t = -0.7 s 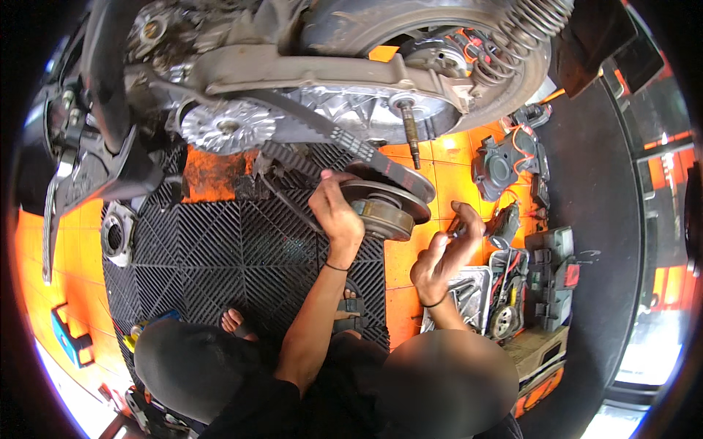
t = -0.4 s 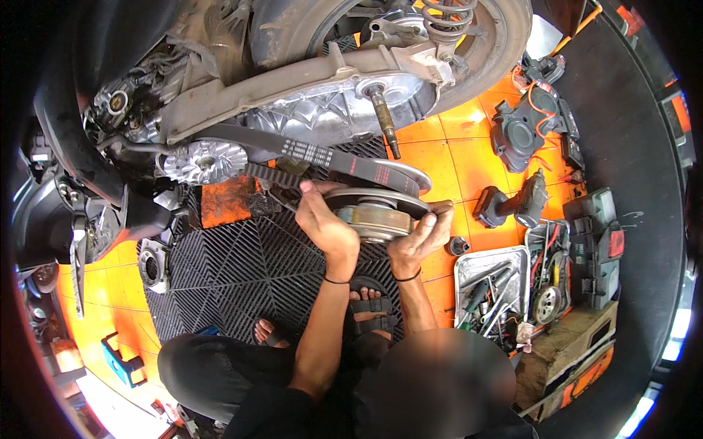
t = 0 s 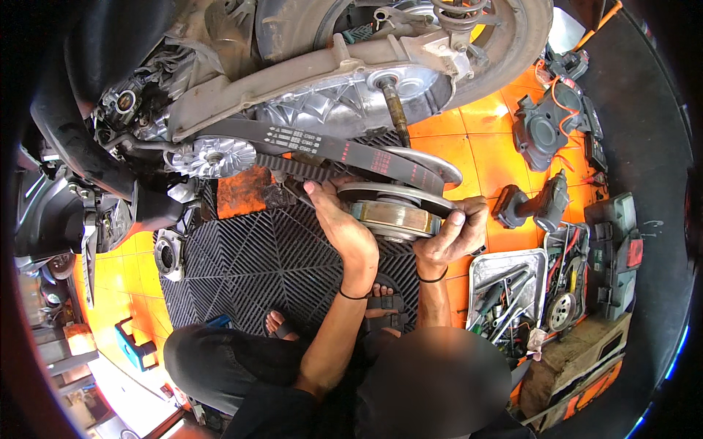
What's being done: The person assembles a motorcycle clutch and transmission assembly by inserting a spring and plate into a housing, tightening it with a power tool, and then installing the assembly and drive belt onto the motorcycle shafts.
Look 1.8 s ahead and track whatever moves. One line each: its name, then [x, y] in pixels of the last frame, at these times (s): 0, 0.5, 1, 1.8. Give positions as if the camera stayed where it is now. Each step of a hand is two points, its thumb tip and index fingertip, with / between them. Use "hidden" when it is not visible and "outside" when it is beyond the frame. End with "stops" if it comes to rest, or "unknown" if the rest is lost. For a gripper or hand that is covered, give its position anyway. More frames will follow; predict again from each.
metal clutch and driven pulley assembly: [398, 201] [414, 190] [411, 159] [413, 157]
black toothed drive belt: [313, 146] [319, 141] [319, 128] [323, 131]
left hand: [299, 189]/[352, 175] [320, 172]/[374, 178] [329, 155]/[365, 156] [325, 175]/[339, 161]
right hand: [457, 207]/[454, 210] [485, 200]/[467, 202] [480, 156]/[464, 168] [486, 144]/[460, 154]

